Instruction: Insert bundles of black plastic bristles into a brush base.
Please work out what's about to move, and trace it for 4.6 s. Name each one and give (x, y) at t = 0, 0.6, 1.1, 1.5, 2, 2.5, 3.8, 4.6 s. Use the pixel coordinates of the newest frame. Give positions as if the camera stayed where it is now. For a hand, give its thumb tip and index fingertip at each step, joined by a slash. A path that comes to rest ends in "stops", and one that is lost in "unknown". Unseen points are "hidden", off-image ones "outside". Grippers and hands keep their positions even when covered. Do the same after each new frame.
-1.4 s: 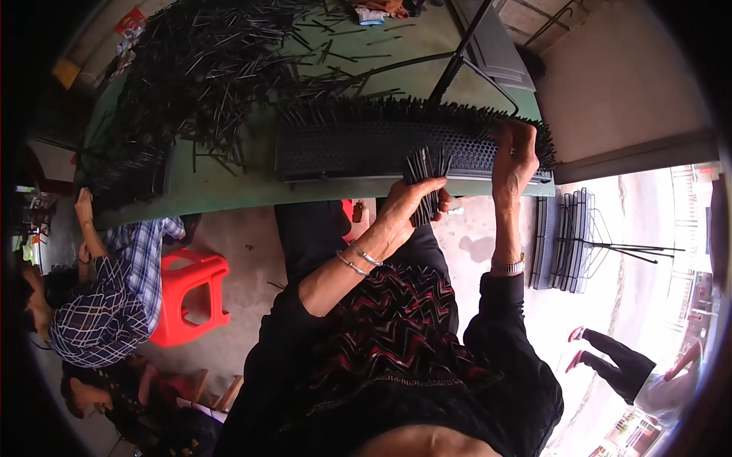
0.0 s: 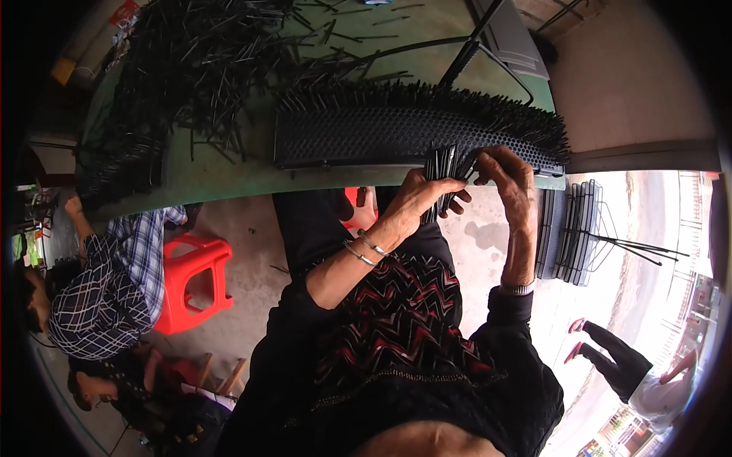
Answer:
left hand: (461, 182)/(466, 186) (456, 163)/(461, 167) (460, 169)/(464, 176) (460, 173)/(464, 179) (458, 167)/(463, 173) (463, 177)/(468, 181) (452, 163)/(459, 171) (454, 170)/(459, 174)
right hand: (484, 155)/(478, 156) (531, 137)/(528, 137) (520, 119)/(519, 120) (507, 116)/(506, 115) (495, 130)/(493, 121) (484, 157)/(479, 160) (489, 112)/(491, 103) (463, 156)/(460, 149)

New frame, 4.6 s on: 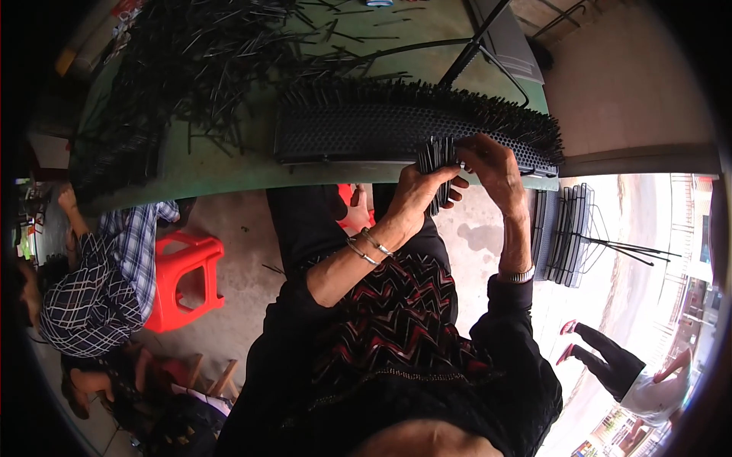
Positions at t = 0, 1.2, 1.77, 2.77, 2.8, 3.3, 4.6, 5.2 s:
right hand: (464, 152)/(461, 145) (505, 109)/(506, 107) (503, 110)/(503, 108) (489, 117)/(491, 105) (488, 118)/(490, 106) (478, 154)/(470, 155) (508, 118)/(505, 116) (496, 125)/(506, 108)

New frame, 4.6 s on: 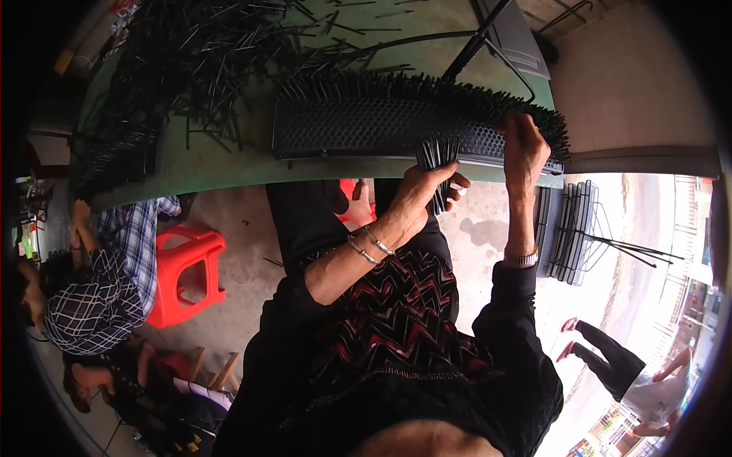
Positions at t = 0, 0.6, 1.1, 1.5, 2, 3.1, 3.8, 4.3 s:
right hand: (512, 118)/(509, 114) (499, 125)/(511, 107) (489, 159)/(483, 160) (510, 114)/(508, 109) (501, 106)/(497, 102) (479, 98)/(483, 85) (483, 139)/(479, 138) (509, 113)/(509, 112)

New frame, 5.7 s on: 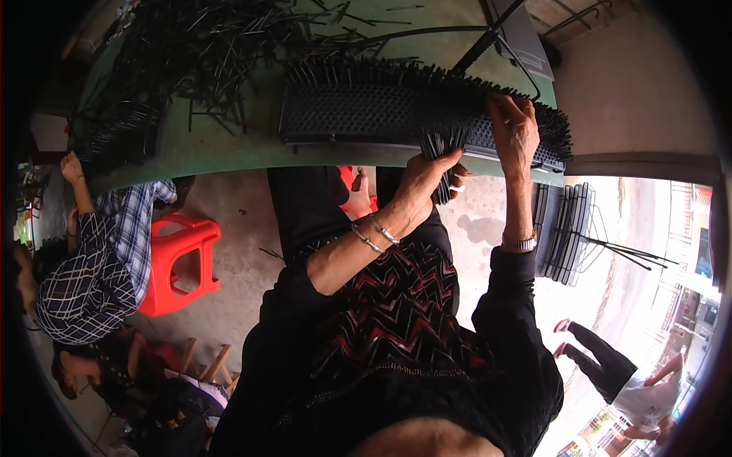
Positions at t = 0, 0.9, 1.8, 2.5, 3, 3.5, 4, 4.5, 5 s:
bundle of black plastic bristles: (440, 161) (443, 161) (447, 160) (449, 162) (459, 162) (459, 159) (466, 163) stops
left hand: (457, 150)/(462, 158) (465, 155)/(467, 160) (467, 154)/(468, 162) (464, 147)/(468, 159) (476, 158)/(477, 168) (477, 154)/(480, 163) (483, 160)/(481, 171) (489, 163)/(488, 175) (484, 153)/(486, 163)
right hand: (492, 104)/(493, 94) (503, 136)/(498, 134) (499, 120)/(502, 113) (533, 119)/(533, 117) (511, 119)/(515, 115) (548, 128)/(546, 126) (542, 118)/(539, 116) (522, 121)/(523, 116) (548, 134)/(547, 133)

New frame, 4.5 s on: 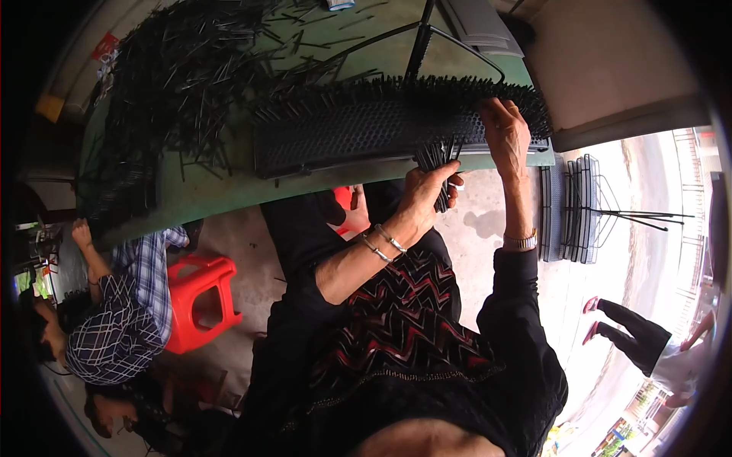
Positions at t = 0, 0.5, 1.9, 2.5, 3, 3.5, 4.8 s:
bundle of black plastic bristles: (438, 169) (436, 164) (445, 165) (447, 165) (445, 169) (448, 163) (416, 162)
left hand: (456, 162)/(459, 173) (450, 152)/(456, 162) (466, 158)/(468, 165) (468, 158)/(468, 166) (459, 154)/(462, 162) (463, 156)/(463, 166) (427, 148)/(434, 153)
right hand: (485, 109)/(485, 104) (515, 117)/(514, 115) (522, 104)/(521, 102) (494, 120)/(499, 111) (531, 111)/(533, 109) (521, 107)/(522, 104) (466, 87)/(465, 82)

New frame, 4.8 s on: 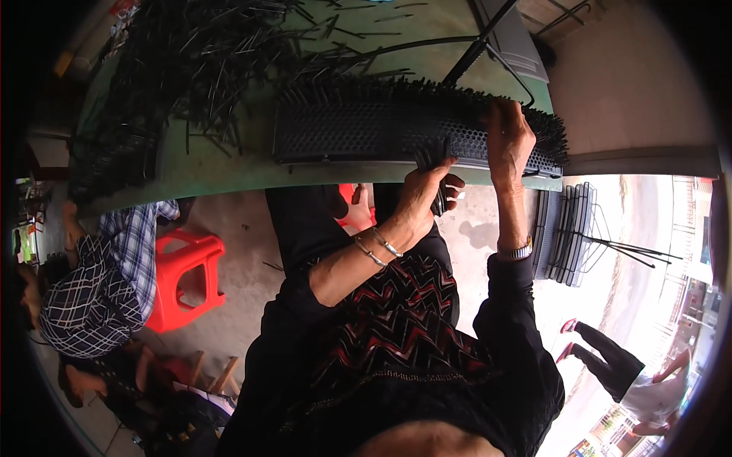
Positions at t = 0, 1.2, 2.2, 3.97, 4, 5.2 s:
right hand: (496, 106)/(496, 101) (485, 97)/(481, 88) (475, 101)/(472, 91) (506, 130)/(502, 127) (507, 127)/(503, 124) (487, 113)/(484, 97)

